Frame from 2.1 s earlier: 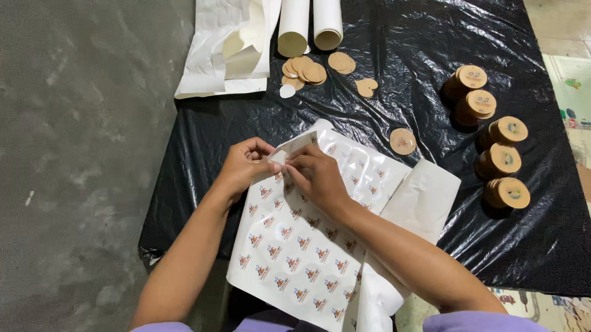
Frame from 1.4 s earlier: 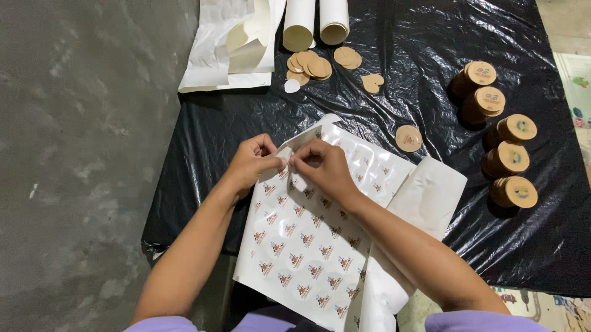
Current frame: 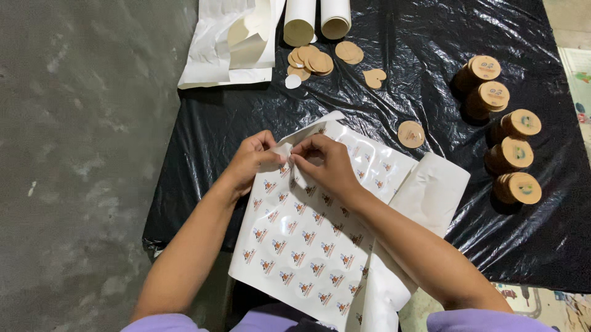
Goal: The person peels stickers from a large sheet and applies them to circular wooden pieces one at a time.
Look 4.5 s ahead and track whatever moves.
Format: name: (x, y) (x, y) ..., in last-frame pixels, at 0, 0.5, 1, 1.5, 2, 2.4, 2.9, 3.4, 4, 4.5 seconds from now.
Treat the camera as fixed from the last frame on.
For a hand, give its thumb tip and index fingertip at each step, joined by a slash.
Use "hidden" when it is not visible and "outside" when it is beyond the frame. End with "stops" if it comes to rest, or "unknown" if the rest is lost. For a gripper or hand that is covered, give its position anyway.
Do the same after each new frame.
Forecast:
left hand: (285, 160)/(277, 151) (284, 158)/(276, 151) (285, 160)/(277, 151) (285, 159)/(278, 151) (284, 158)/(276, 150) (287, 158)/(278, 150) (287, 148)/(286, 152) (284, 148)/(278, 148) (286, 163)/(274, 142) (285, 156)/(276, 148)

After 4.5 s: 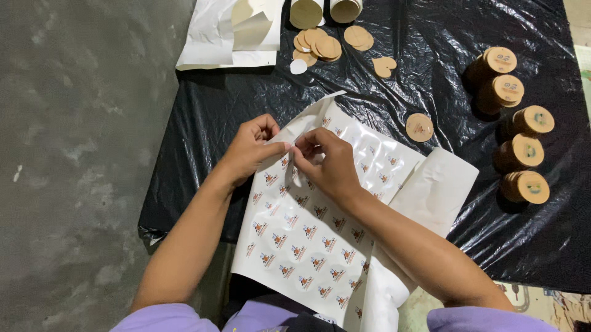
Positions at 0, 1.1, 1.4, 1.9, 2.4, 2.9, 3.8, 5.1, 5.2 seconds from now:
clear round logo sticker: hidden hidden hidden hidden (299, 160) (300, 158) (301, 148) hidden hidden
left hand: (289, 145)/(279, 136) (284, 144)/(280, 137) (284, 144)/(279, 137) (286, 145)/(281, 138) (288, 149)/(282, 141) (288, 147)/(281, 140) (289, 147)/(285, 133) (311, 148)/(318, 127) (310, 149)/(317, 126)
right hand: (292, 149)/(300, 147) (301, 150)/(298, 146) (293, 152)/(298, 147) (294, 152)/(298, 147) (297, 152)/(299, 147) (297, 152)/(297, 150) (301, 148)/(301, 148) (339, 75)/(352, 36) (328, 69)/(339, 32)

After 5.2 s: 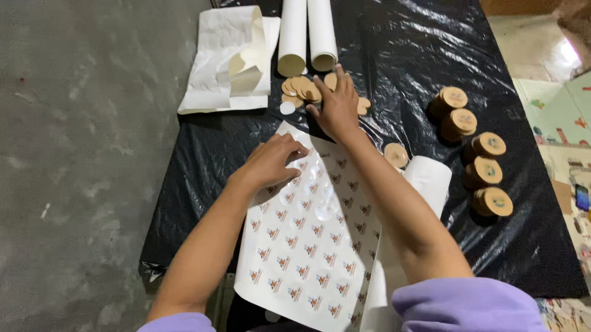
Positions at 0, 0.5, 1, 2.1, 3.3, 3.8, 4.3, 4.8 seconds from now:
round brown disc: (311, 91) (313, 101) (305, 140) (294, 149) (309, 142) stops
clear round logo sticker: hidden hidden (335, 120) (325, 132) (312, 142) stops
left hand: (298, 175)/(303, 155) (292, 152)/(288, 127) (305, 148)/(301, 144) (298, 140)/(301, 140) (300, 150)/(318, 129) stops
right hand: (310, 108)/(316, 79) (323, 101)/(325, 101) (336, 122)/(347, 101) (330, 133)/(339, 118) (321, 139)/(330, 126) stops

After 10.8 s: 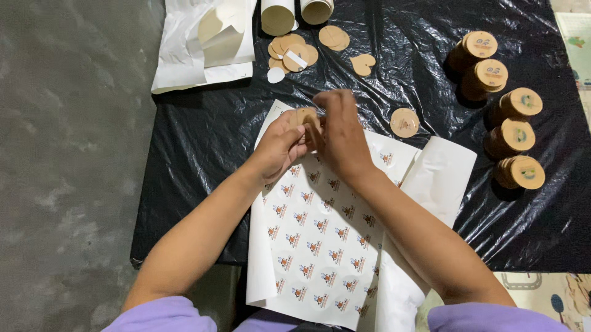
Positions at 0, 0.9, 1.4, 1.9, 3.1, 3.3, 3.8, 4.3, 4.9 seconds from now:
round brown disc: (307, 120) (371, 113) (399, 119) (418, 107) stops
clear round logo sticker: (307, 121) (372, 113) (395, 110) (418, 107) stops
left hand: (304, 127)/(313, 111) (291, 128)/(285, 104) (287, 143)/(269, 113) (279, 119)/(278, 122) (278, 165)/(275, 152) (279, 165)/(276, 149) (283, 160)/(275, 143) stops
right hand: (311, 121)/(317, 101) (383, 125)/(385, 117) (391, 134)/(393, 110) (328, 127)/(326, 115) (277, 179)/(289, 160) (279, 183)/(290, 165) (284, 165)/(291, 161) (289, 161)/(289, 159) (289, 160)/(290, 158)

